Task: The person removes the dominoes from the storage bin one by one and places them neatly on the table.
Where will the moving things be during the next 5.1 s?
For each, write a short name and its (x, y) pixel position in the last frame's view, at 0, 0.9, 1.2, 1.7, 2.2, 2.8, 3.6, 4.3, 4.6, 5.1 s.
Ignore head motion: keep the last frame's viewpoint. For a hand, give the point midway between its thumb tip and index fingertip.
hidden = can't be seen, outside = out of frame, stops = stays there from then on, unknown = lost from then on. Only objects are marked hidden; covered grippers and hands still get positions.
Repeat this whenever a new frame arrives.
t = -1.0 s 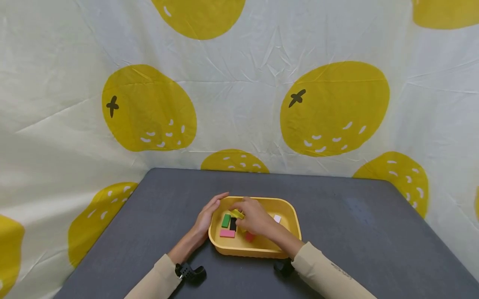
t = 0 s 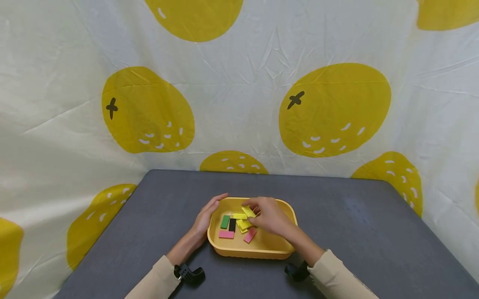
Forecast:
yellow domino: (249, 212) (261, 207) (271, 204) (289, 196) (305, 196) (308, 201) (307, 208) stops
right hand: (249, 215) (265, 210) (274, 206) (293, 198) (308, 197) (311, 202) (311, 210) stops

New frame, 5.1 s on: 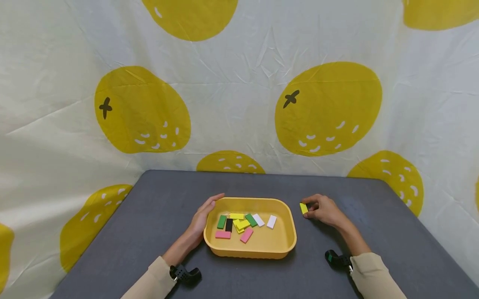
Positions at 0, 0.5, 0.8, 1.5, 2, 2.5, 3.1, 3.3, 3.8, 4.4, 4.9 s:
right hand: (308, 211) (308, 211) (308, 211) (306, 201) (286, 201) (263, 209) (244, 224) (243, 226) (245, 228) (247, 230) (248, 231)

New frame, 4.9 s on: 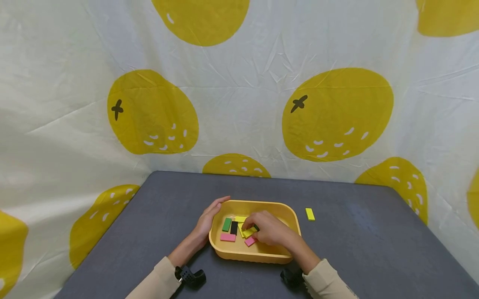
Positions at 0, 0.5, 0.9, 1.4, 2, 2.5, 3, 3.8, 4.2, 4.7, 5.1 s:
yellow domino: (249, 232) (249, 232) (248, 228) (252, 221) (257, 214) (263, 211) (272, 205) (296, 201) (304, 198) (311, 198) (317, 197)
right hand: (252, 235) (251, 234) (251, 230) (254, 223) (263, 216) (266, 215) (275, 208) (300, 203) (308, 201) (314, 200) (320, 199)

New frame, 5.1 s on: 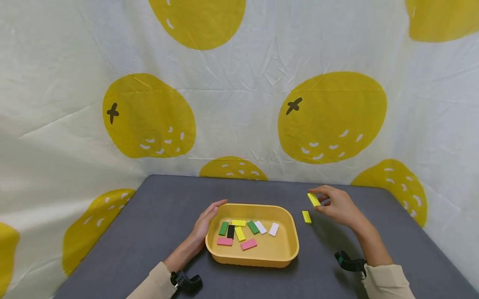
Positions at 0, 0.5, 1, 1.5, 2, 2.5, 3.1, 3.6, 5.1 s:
yellow domino: (314, 200) (318, 201) (322, 207) (321, 214) (320, 214) (320, 216) stops
right hand: (317, 202) (322, 204) (325, 210) (326, 215) (325, 217) (324, 219) (324, 220) (324, 220) (324, 211)

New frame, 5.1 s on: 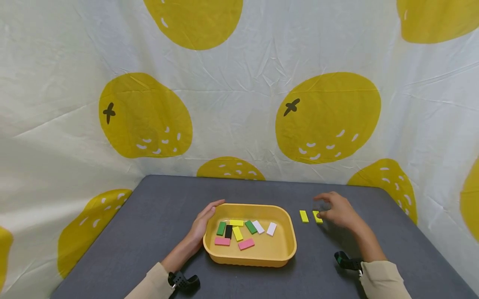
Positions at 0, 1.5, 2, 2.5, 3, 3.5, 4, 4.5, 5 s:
pink domino: (245, 244) (245, 244) (245, 244) (245, 244) (245, 245) (246, 245) (247, 243) (251, 236) (252, 233)
right hand: (321, 210) (263, 221) (247, 233) (246, 242) (249, 245) (250, 246) (249, 245) (251, 240) (254, 235)

